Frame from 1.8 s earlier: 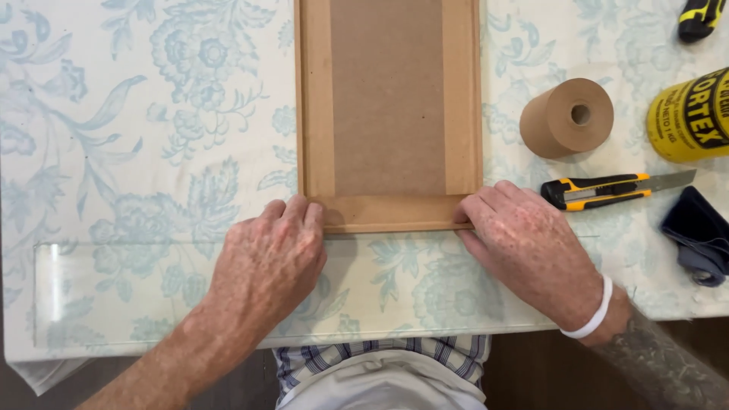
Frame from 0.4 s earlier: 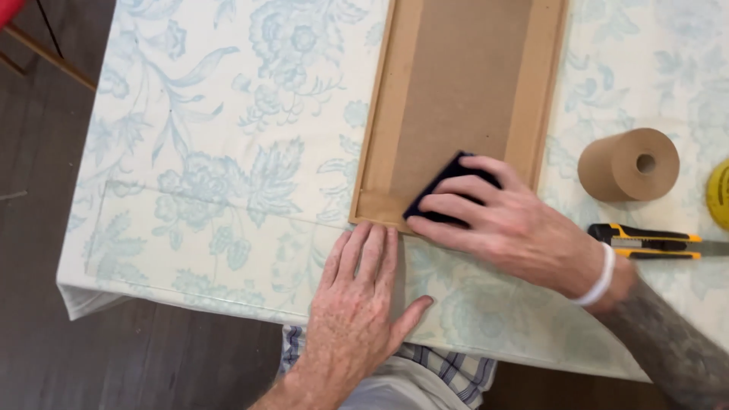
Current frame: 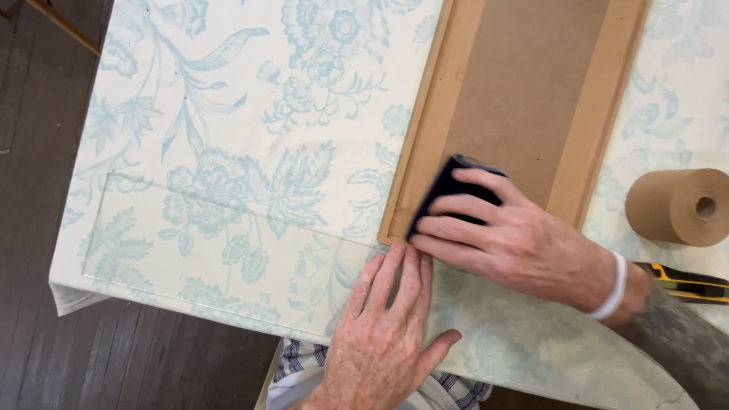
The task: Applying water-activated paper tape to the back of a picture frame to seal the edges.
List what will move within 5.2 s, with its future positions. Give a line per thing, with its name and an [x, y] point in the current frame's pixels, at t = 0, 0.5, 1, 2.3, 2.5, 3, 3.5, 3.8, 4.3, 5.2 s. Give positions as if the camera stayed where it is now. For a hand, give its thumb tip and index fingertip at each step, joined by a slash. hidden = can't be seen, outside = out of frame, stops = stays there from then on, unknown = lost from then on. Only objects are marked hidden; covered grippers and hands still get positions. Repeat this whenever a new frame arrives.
dark navy folded cloth: [458, 196] [441, 178] [442, 190] [447, 174] [443, 189] [545, 221] [586, 209] [652, 180] [630, 317] [586, 227]
left hand: [460, 334]/[426, 256] [460, 335]/[424, 257] [455, 334]/[425, 259] [460, 340]/[424, 258] [461, 340]/[425, 259] [454, 333]/[426, 263] [451, 327]/[428, 263] [450, 302]/[435, 266] [571, 329]/[587, 305] [579, 274]/[577, 273]
right hand: [445, 243]/[413, 237] [423, 239]/[399, 230] [417, 251]/[395, 235] [415, 237]/[396, 225] [412, 246]/[391, 243] [545, 261]/[507, 263] [573, 255]/[554, 266] [603, 227]/[575, 227] [581, 345]/[606, 324] [572, 297]/[626, 271]

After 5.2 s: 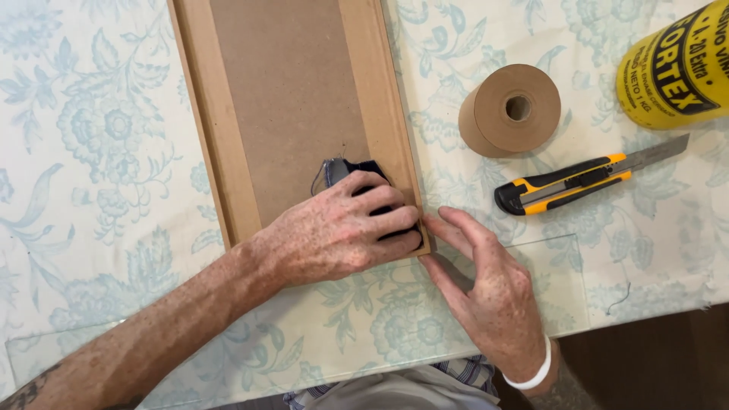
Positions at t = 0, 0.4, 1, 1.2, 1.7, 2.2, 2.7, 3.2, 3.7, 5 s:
dark navy folded cloth: [367, 196] [373, 201] [375, 197] [366, 167] [436, 291] [407, 258] [248, 291] [238, 279] [241, 265] [382, 193]
left hand: [411, 233]/[411, 233] [406, 245]/[416, 245] [415, 243]/[410, 242] [384, 216]/[412, 216] [409, 342]/[409, 271] [235, 290]/[218, 278] [212, 290]/[201, 291] [182, 311]/[198, 314] [228, 304]/[207, 319] [279, 308]/[243, 312]
right hand: [423, 256]/[445, 212] [424, 260]/[450, 197] [426, 255]/[452, 199] [426, 260]/[459, 191] [434, 279]/[426, 240] [409, 270]/[394, 254] [252, 311]/[233, 289] [245, 296]/[227, 283] [269, 261]/[231, 272] [385, 248]/[363, 259]

